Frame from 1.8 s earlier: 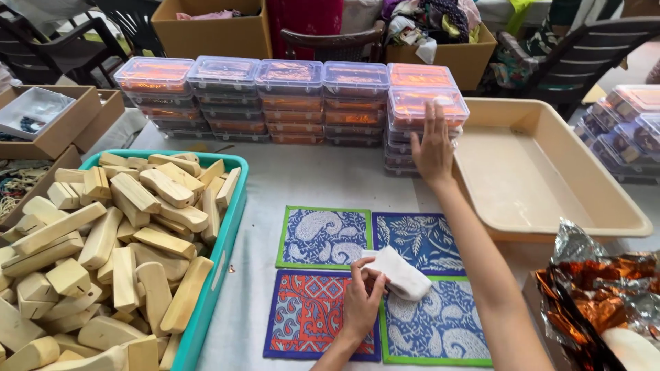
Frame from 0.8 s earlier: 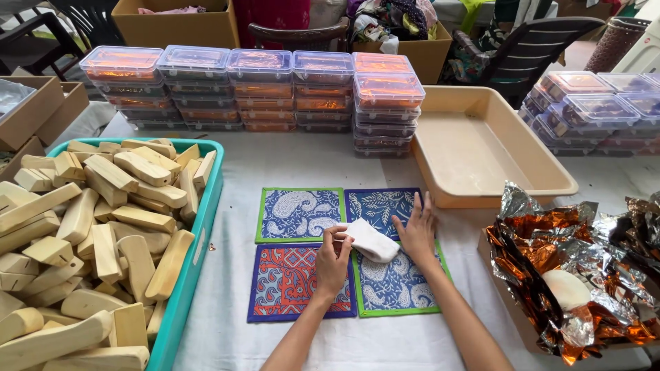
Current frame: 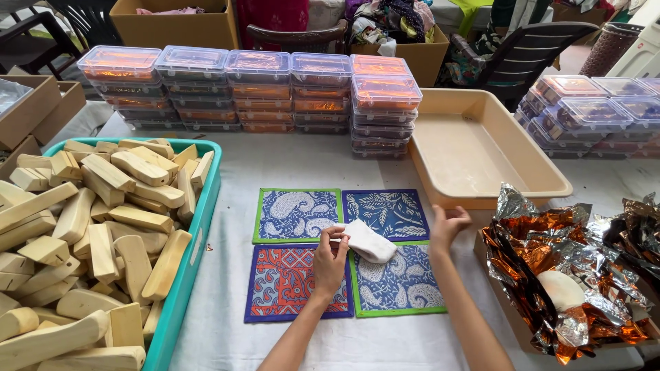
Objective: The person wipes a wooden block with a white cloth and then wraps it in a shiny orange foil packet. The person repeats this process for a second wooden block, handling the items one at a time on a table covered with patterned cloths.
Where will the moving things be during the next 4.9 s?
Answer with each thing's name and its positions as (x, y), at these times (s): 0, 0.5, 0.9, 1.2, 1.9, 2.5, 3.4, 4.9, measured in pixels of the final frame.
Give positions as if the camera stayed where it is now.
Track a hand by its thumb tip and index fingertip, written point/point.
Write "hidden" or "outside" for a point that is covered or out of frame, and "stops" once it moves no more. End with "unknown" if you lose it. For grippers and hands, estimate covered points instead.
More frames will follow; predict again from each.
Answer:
beige plastic tray: (482, 146) (484, 145) (477, 137) (472, 127) (464, 114) stops
white cloth: (368, 241) (367, 240) (366, 240) (364, 237) (361, 233) (363, 231) (376, 219) (371, 244)
left hand: (346, 238)/(342, 231) (345, 238)/(342, 231) (346, 238)/(342, 232) (345, 235)/(342, 229) (342, 232)/(340, 228) (343, 230)/(340, 225) (344, 230)/(338, 228) (375, 271)/(369, 266)
right hand: (433, 203)/(453, 206) (450, 212)/(483, 212) (446, 203)/(470, 194) (443, 189)/(465, 179) (434, 166)/(454, 159) (427, 172)/(445, 166) (378, 223)/(374, 219) (388, 233)/(389, 215)

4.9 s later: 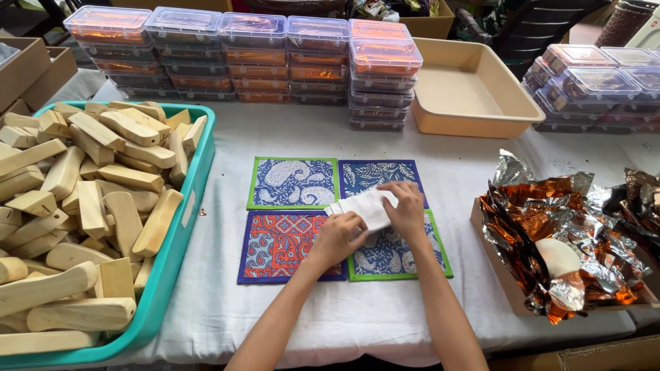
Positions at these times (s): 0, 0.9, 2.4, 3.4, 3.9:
white cloth: (365, 209) (354, 205) (340, 208) (361, 209) (359, 211)
left hand: (368, 233)/(363, 230) (341, 208)/(311, 179) (324, 197)/(326, 205) (333, 203)/(322, 185) (126, 208)/(88, 182)
right hand: (383, 200)/(384, 182) (385, 198)/(391, 179) (365, 191)/(352, 193) (374, 189)/(374, 186) (372, 190)/(371, 188)

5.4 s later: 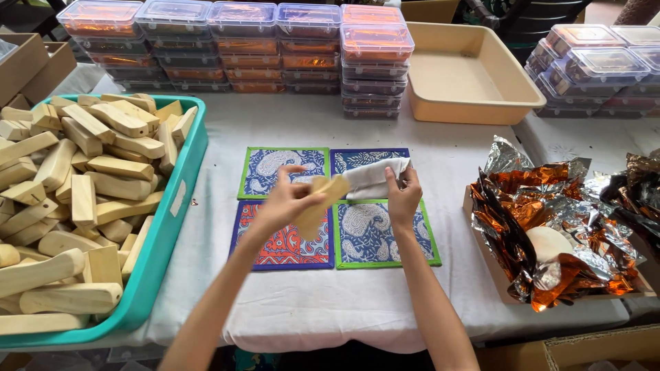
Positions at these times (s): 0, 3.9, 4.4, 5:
white cloth: (373, 178) (314, 185) stops
wooden block: (328, 192) (307, 212) stops
right hand: (386, 169)/(391, 167) (365, 339)/(369, 343) (349, 314)/(337, 299) (347, 184)/(347, 176)

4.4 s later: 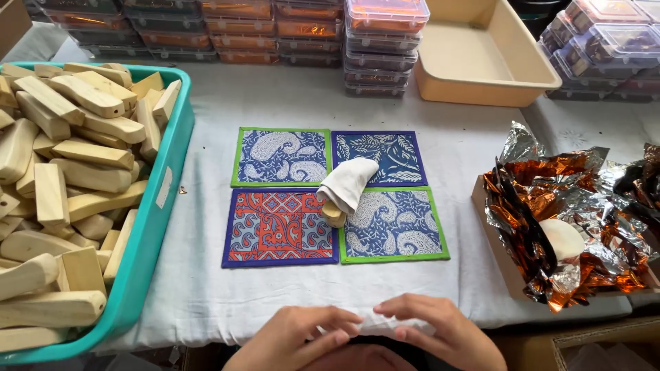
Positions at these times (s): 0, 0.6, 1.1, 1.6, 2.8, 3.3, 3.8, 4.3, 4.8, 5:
white cloth: (348, 183) (348, 183) (347, 191) (341, 190) (362, 177) (340, 172) (372, 182) (353, 188) (357, 199) (370, 195)
wooden block: (333, 207) (333, 207) (333, 207) (333, 207) (341, 196) (332, 196) (350, 189) (359, 167) (347, 175) (362, 187)
left hand: (345, 338)/(356, 322) (326, 187)/(323, 176) (328, 184)/(317, 169) (326, 179)/(321, 166) (352, 208)/(332, 175) (338, 186)/(323, 168) (381, 221)/(371, 185) (363, 202)/(338, 161) (334, 180)/(311, 151) (349, 189)/(348, 170)
right hand: (395, 336)/(379, 317) (383, 184)/(382, 173) (356, 173)/(358, 161) (345, 178)/(344, 165) (374, 167)/(369, 169) (380, 167)/(356, 170) (393, 164)/(381, 159) (371, 170)/(357, 166) (370, 173)/(356, 169) (386, 167)/(372, 170)

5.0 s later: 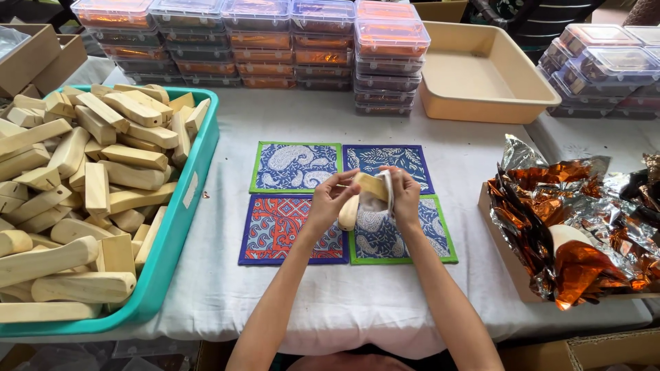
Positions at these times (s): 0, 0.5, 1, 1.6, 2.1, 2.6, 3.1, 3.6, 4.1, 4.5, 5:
white cloth: (379, 195) (385, 173) (372, 178) (392, 168) (368, 175) (368, 178) (383, 167) (359, 180) (394, 164) (378, 174) (373, 175)
wooden block: (371, 185) (389, 193) (353, 173) (394, 198) (362, 156) (355, 184) (379, 200) (356, 162) (380, 188) (380, 196) (349, 173)
wooden block: (349, 211) (349, 211) (349, 211) (349, 211) (349, 211) (317, 182) (348, 202) stops
left hand: (359, 187)/(358, 171) (387, 223)/(366, 167) (362, 188)/(342, 155) (395, 228)/(388, 189) (366, 197)/(326, 152) (325, 186)/(307, 160) (387, 222)/(377, 175) (368, 202)/(341, 157) (363, 191)/(365, 172) (392, 225)/(368, 169) (368, 195)/(334, 153)
right hand: (395, 168)/(381, 172) (413, 165)/(388, 162) (378, 172)/(369, 177) (416, 166)/(391, 166) (376, 173)/(369, 171) (375, 179)/(375, 182) (394, 166)/(388, 160) (365, 180)/(364, 165) (407, 163)/(398, 166) (393, 170)/(379, 167) (377, 173)/(368, 173)

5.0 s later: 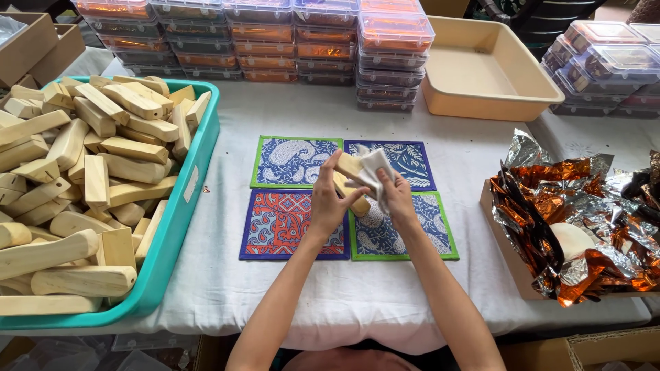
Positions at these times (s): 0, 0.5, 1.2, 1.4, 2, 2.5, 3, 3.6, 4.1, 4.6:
white cloth: (376, 172) (392, 163) (366, 177) (385, 167) (380, 170) (372, 171) (394, 164) (379, 172) (397, 164) (364, 179)
wooden block: (353, 169) (397, 200) (348, 174) (364, 176) (386, 196) (349, 171) (392, 197) (359, 174) (398, 197) (353, 169)
left hand: (371, 192)/(338, 149) (392, 226)/(381, 174) (369, 201)/(336, 149) (356, 179)/(344, 153) (394, 220)/(366, 162) (367, 192)/(334, 150) (391, 219)/(378, 172) (372, 191)/(347, 152) (398, 223)/(395, 193) (375, 206)/(350, 154)
right hand: (381, 170)/(371, 170) (409, 161)/(397, 162) (370, 178)/(363, 175) (390, 167)/(380, 166) (390, 167)/(384, 158) (379, 174)/(372, 175) (406, 162)/(402, 159) (386, 170)/(377, 168) (415, 164)/(400, 165) (370, 179)/(361, 179)

